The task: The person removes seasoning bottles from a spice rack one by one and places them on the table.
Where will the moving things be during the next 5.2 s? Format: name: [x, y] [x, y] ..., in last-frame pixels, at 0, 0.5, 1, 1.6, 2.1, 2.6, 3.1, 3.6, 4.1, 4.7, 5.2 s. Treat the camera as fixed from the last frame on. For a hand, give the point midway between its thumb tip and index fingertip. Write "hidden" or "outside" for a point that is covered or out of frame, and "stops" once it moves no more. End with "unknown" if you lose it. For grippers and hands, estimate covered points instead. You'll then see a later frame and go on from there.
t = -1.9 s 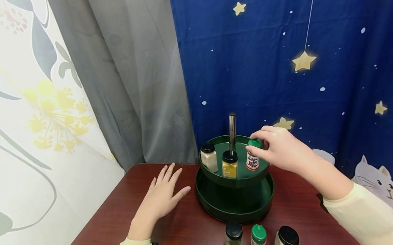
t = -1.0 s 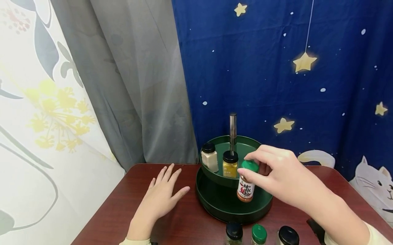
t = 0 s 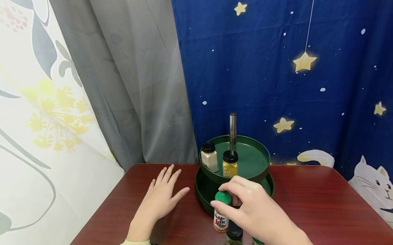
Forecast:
green-capped seasoning bottle with red and white label: [222, 212] [220, 217] [211, 224] [207, 230] [206, 232] [205, 232] [206, 232] [206, 231] [205, 232] stops
right hand: [210, 202] [208, 208] [199, 217] [197, 229] [199, 234] [199, 233] [200, 234] [199, 234] [199, 233] [201, 226] [206, 214]

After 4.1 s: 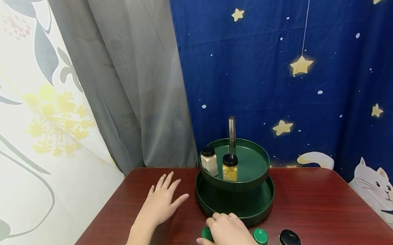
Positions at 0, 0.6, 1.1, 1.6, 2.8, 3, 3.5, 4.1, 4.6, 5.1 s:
right hand: [200, 238] [201, 230] [207, 218] [214, 208] [227, 191] [226, 182] [221, 165] [223, 159] [225, 150] [222, 147]

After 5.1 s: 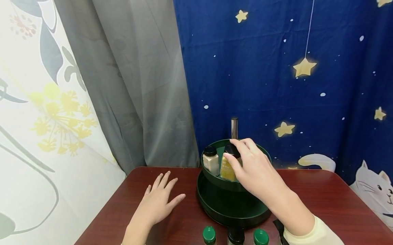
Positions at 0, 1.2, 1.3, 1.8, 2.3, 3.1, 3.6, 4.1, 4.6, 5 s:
black-capped jar of yellow seasoning: [228, 163] [185, 212] [184, 215] [178, 229] [178, 233] [180, 235] [180, 236] stops
right hand: [224, 148] [175, 201] [174, 206] [170, 224] [172, 232] [175, 235] [176, 236] [179, 224] [188, 203] [189, 198]

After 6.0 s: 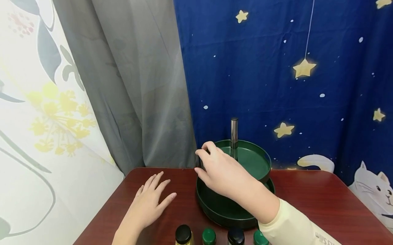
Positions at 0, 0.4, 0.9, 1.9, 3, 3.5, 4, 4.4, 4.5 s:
black-capped jar of white seasoning: [210, 162] [210, 162] [210, 162] [207, 163] [196, 148] [185, 177] [178, 193] [175, 202] [174, 204]
right hand: [193, 162] [195, 145] [199, 142] [201, 155] [193, 141] [180, 170] [174, 188] [171, 198] [171, 199]

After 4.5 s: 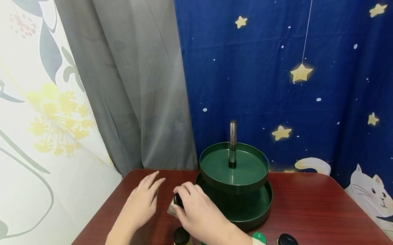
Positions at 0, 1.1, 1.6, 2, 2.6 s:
black-capped jar of white seasoning: [174, 205] [163, 230] [158, 236] [155, 239] hidden
right hand: [170, 201] [156, 227] [151, 239] [148, 244] unknown

